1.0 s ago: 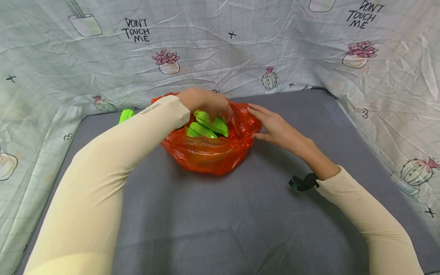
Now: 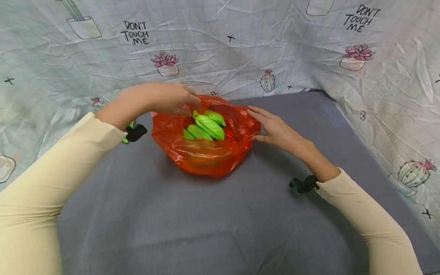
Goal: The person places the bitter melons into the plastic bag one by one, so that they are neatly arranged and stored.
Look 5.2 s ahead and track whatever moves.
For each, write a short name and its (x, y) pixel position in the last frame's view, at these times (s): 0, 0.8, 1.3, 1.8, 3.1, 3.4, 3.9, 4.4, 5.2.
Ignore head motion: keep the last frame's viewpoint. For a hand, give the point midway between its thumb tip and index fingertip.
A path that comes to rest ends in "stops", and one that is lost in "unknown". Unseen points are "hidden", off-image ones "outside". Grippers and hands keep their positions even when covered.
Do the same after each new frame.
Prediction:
green bitter melon: (128, 131) (128, 131) (128, 131) (122, 126) (122, 128) (121, 127) (114, 118) stops
left hand: (193, 116) (117, 113) (117, 125) (120, 130) (127, 126) (128, 127) (119, 116) stops

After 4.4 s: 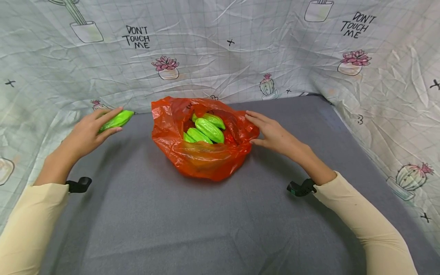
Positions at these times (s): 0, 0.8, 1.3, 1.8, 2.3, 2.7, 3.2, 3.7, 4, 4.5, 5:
green bitter melon: (117, 121) (119, 121) (123, 120) (128, 119) (139, 117) (154, 114) (173, 111) (184, 109) (200, 108) (216, 111) (212, 116)
left hand: (120, 119) (122, 119) (128, 120) (135, 122) (144, 122) (161, 121) (175, 116) (190, 114) (207, 113) (222, 115) (221, 121)

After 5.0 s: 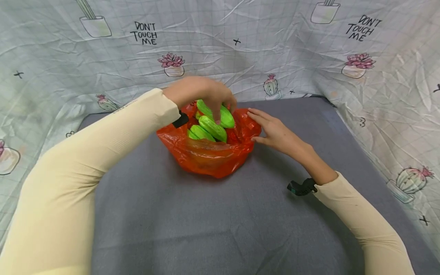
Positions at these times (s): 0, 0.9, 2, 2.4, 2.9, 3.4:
green bitter melon: (217, 114) (213, 123) (209, 131) stops
left hand: (225, 119) (215, 121) (211, 129) (213, 129) (212, 132) (211, 132)

